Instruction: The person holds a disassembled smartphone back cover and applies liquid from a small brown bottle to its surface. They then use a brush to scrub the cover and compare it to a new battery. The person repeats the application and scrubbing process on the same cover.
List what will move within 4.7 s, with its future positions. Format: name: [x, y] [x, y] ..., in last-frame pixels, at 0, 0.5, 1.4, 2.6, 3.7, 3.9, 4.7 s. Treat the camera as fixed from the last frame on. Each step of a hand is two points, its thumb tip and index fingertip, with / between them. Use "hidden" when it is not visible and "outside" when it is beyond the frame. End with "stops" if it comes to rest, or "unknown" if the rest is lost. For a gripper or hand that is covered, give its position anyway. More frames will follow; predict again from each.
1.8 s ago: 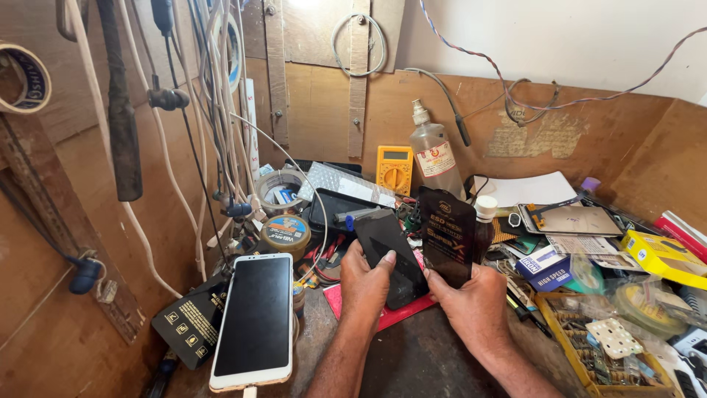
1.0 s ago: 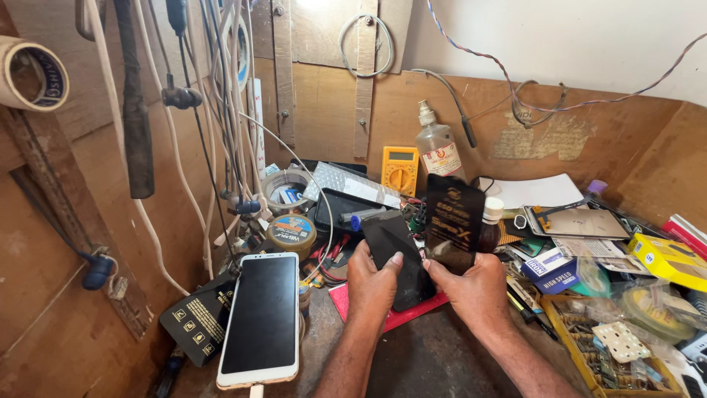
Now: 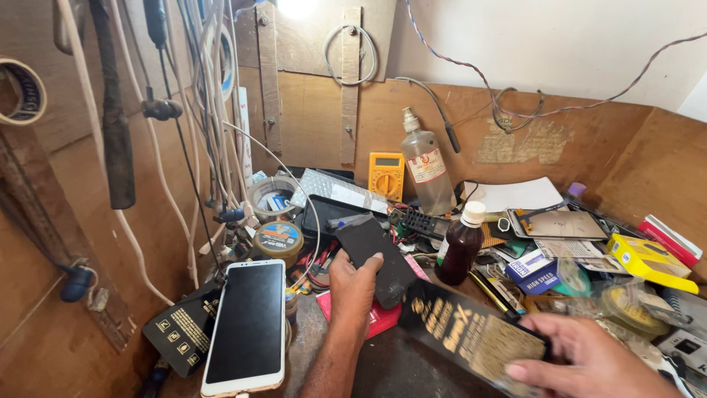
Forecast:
black and gold Super X screen protector: [473, 337] [486, 361] stops
small brown bottle: [458, 250] [458, 250] [472, 261] [473, 260] [468, 260] [462, 257] [450, 256]
white bottle cap: [474, 212] [474, 212] [485, 225] [484, 225] hidden hidden hidden
left hand: [380, 255]/[374, 243] [354, 240]/[368, 241] stops
right hand: [515, 372]/[505, 336] [496, 286]/[522, 274] [454, 267]/[475, 245] [479, 229]/[476, 212] [455, 281]/[475, 244] [445, 266]/[467, 234] [471, 269]/[448, 227]

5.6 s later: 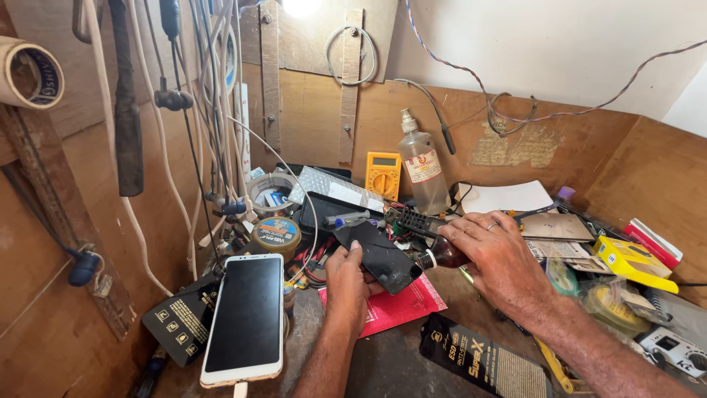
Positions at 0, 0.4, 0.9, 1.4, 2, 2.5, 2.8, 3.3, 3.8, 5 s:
black smartphone with cracked screen: [378, 256] [378, 257] [380, 257] [382, 259] [383, 262] [385, 261] [385, 261] [389, 263] [390, 267] [383, 273]
small brown bottle: [447, 253] [448, 254] [447, 253] [449, 250] [447, 256] [452, 247] [472, 230] [460, 253] stops
left hand: [355, 241]/[371, 245] [356, 241]/[372, 246] [356, 241]/[371, 248] [359, 242]/[374, 249] [363, 243]/[376, 251] [364, 243]/[378, 250] [364, 243]/[376, 250] [368, 247]/[381, 250] [369, 249]/[380, 260] [360, 249]/[362, 271]
right hand: [469, 264]/[443, 228] [470, 266]/[443, 228] [470, 265]/[444, 229] [473, 261]/[448, 226] [469, 265]/[444, 231] [472, 265]/[449, 222] [456, 252]/[475, 209] [443, 260]/[461, 242] [443, 265]/[463, 247] [447, 274]/[470, 251]

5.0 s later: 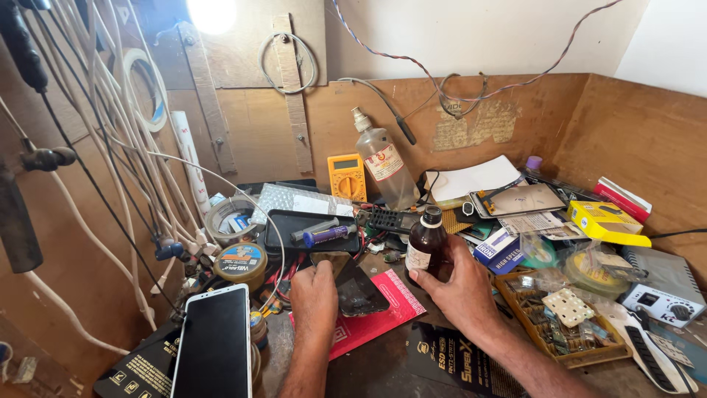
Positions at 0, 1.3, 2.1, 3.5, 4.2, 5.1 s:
black smartphone with cracked screen: [351, 284] [354, 286] [359, 290] [362, 292] [364, 294] [347, 269]
small brown bottle: [425, 248] [426, 244] [413, 241] [405, 244] [404, 244] [413, 247]
left hand: [323, 265]/[331, 285] [326, 266]/[333, 288] [332, 266]/[340, 288] [339, 269]/[352, 283] [343, 272]/[350, 288] [337, 261]/[344, 255]
right hand: [414, 274]/[434, 245] [406, 268]/[431, 245] [423, 260]/[411, 219] [438, 253]/[407, 220] [437, 250]/[408, 220] [430, 265]/[416, 223]

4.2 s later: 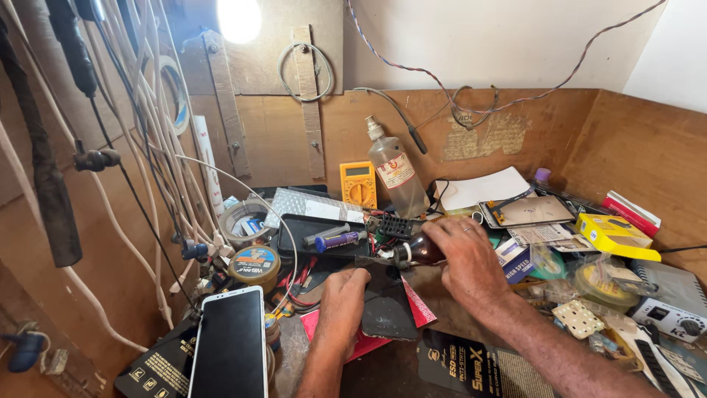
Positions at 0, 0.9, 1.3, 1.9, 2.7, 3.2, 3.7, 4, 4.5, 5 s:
black smartphone with cracked screen: [384, 298] [367, 273] [366, 271] [353, 265] [348, 259] stops
left hand: [364, 276]/[370, 292] [359, 265]/[364, 260] [357, 263]/[361, 257] [345, 259]/[352, 257] [339, 256]/[347, 251] stops
right hand: [457, 257]/[429, 227] [451, 272]/[438, 230] [455, 266]/[427, 232] [456, 269]/[436, 232] [455, 266]/[431, 231] [457, 258]/[428, 227] [458, 251]/[426, 218] [452, 250]/[424, 221] stops

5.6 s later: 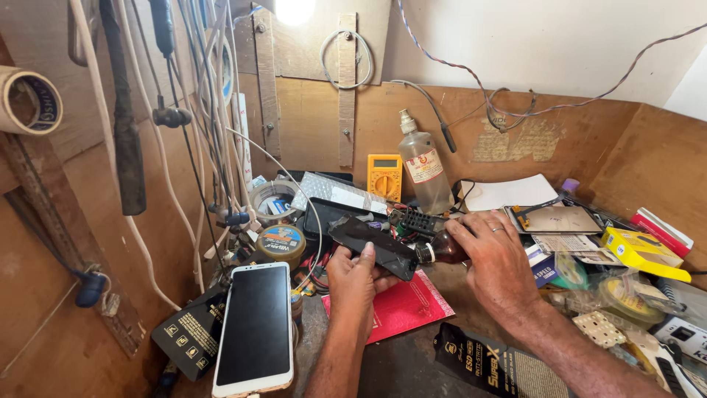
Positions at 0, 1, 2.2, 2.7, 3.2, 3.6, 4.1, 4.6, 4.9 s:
black smartphone with cracked screen: [374, 248] [370, 245] [371, 249] [372, 248] [382, 248] [385, 248] [377, 240] [377, 234] [377, 233]
small brown bottle: [447, 248] [449, 251] [447, 255] [450, 252] [460, 238] [484, 232] [468, 249] stops
right hand: [477, 251]/[452, 221] [481, 265]/[454, 226] [470, 265]/[451, 230] [473, 264]/[453, 229] [483, 256]/[464, 218] [462, 250]/[484, 218] [449, 260]/[474, 231] [447, 263]/[475, 234] [448, 266]/[478, 238]

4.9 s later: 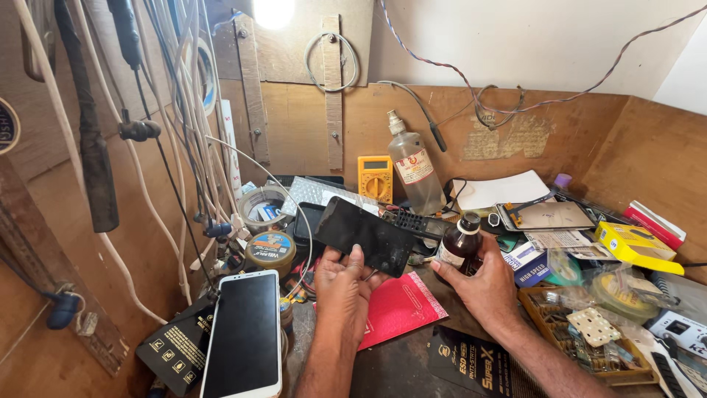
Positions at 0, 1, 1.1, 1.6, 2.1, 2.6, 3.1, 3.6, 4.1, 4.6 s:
black smartphone with cracked screen: [365, 237] [373, 242] [374, 242] [374, 241] [369, 244] [373, 250] stops
white bottle cap: hidden hidden hidden hidden [488, 272] [488, 272] [488, 272] [500, 217] [473, 208] [469, 206]
left hand: [360, 244]/[357, 238] [363, 251]/[359, 258] [362, 250]/[359, 259] [362, 249]/[360, 257] [360, 251]/[360, 254] [362, 253]/[366, 248] stops
right hand: [438, 266]/[467, 236] [437, 268]/[466, 238] [436, 268]/[464, 240] [434, 270]/[468, 236] [524, 235]/[553, 211] [511, 287]/[512, 284] [499, 276]/[500, 262] [499, 228]/[503, 215] [474, 215]/[466, 199] [455, 217]/[475, 210]

